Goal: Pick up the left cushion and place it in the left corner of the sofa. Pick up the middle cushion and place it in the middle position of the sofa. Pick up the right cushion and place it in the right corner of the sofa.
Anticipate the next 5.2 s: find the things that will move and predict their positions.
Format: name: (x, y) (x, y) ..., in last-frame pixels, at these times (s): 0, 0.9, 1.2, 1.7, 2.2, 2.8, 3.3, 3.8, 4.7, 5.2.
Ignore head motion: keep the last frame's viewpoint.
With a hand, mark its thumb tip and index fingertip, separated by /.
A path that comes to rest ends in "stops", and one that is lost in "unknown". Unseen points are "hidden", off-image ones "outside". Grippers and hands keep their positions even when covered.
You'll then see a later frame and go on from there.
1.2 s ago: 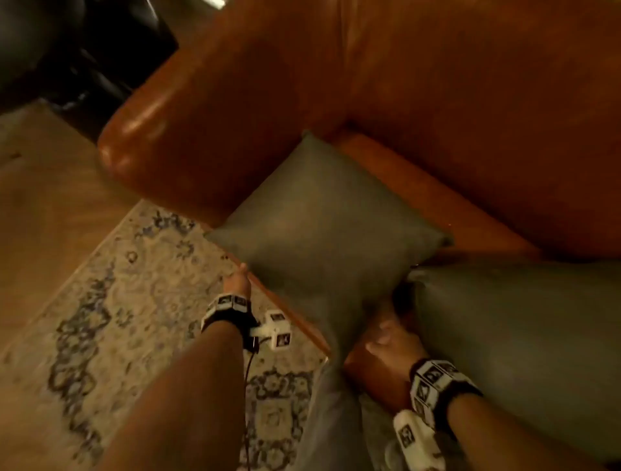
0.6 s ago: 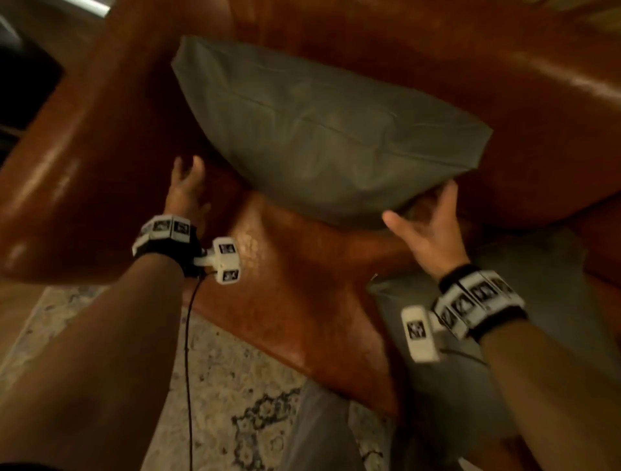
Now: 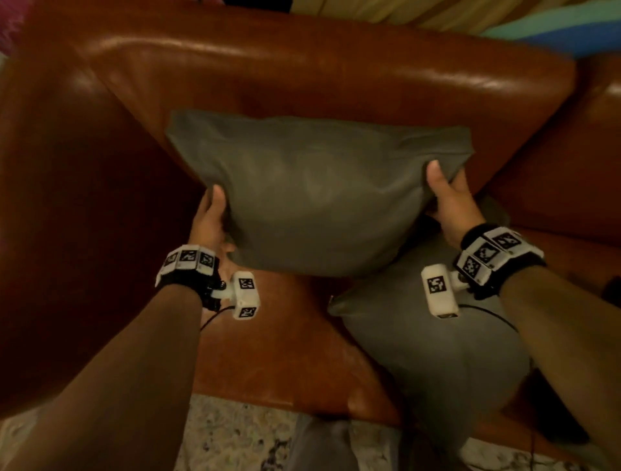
grey-green square cushion: (320, 189) (353, 208) stops
grey-green square cushion: (437, 340) (523, 354) (545, 373) (491, 384) (526, 342) (518, 221) (509, 218) stops
left hand: (222, 179)/(231, 180) (482, 419)/(434, 395) (497, 287)/(474, 254) (413, 361)/(389, 359) (493, 274)/(428, 264) (453, 237)/(426, 233) outside outside outside/(594, 286) outside
right hand: (430, 157)/(443, 149) (604, 326)/(599, 328) (579, 451)/outside (584, 367)/(586, 366) outside outside outside outside outside outside

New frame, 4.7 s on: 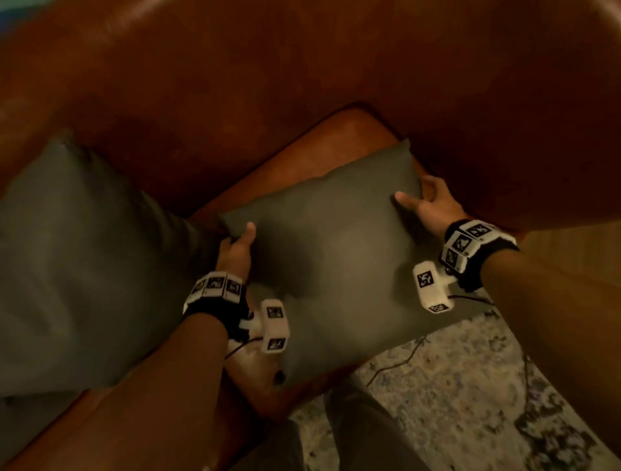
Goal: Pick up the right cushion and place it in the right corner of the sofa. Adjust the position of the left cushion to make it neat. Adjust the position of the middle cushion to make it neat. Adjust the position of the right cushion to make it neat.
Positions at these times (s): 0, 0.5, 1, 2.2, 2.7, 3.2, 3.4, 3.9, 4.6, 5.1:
grey-green square cushion: (27, 420) (27, 420) (27, 420) outside outside stops
grey-green square cushion: (87, 277) (87, 277) (87, 277) (87, 277) (87, 277) (87, 277) (77, 273) (56, 284) (58, 294) (58, 294)
grey-green square cushion: (344, 257) (255, 127) (265, 133) stops
left hand: (254, 218)/(238, 235) (164, 161)/(142, 160) (156, 338)/(155, 338) outside outside outside outside outside (71, 425)/(73, 425) (193, 281)/(192, 264)
right hand: (398, 190)/(423, 177) (312, 83)/(343, 50) (281, 287)/(255, 287) outside outside (68, 274)/(144, 240) (50, 242)/(97, 207) (23, 270)/(106, 216) (230, 343)/(217, 342) (329, 178)/(351, 176)

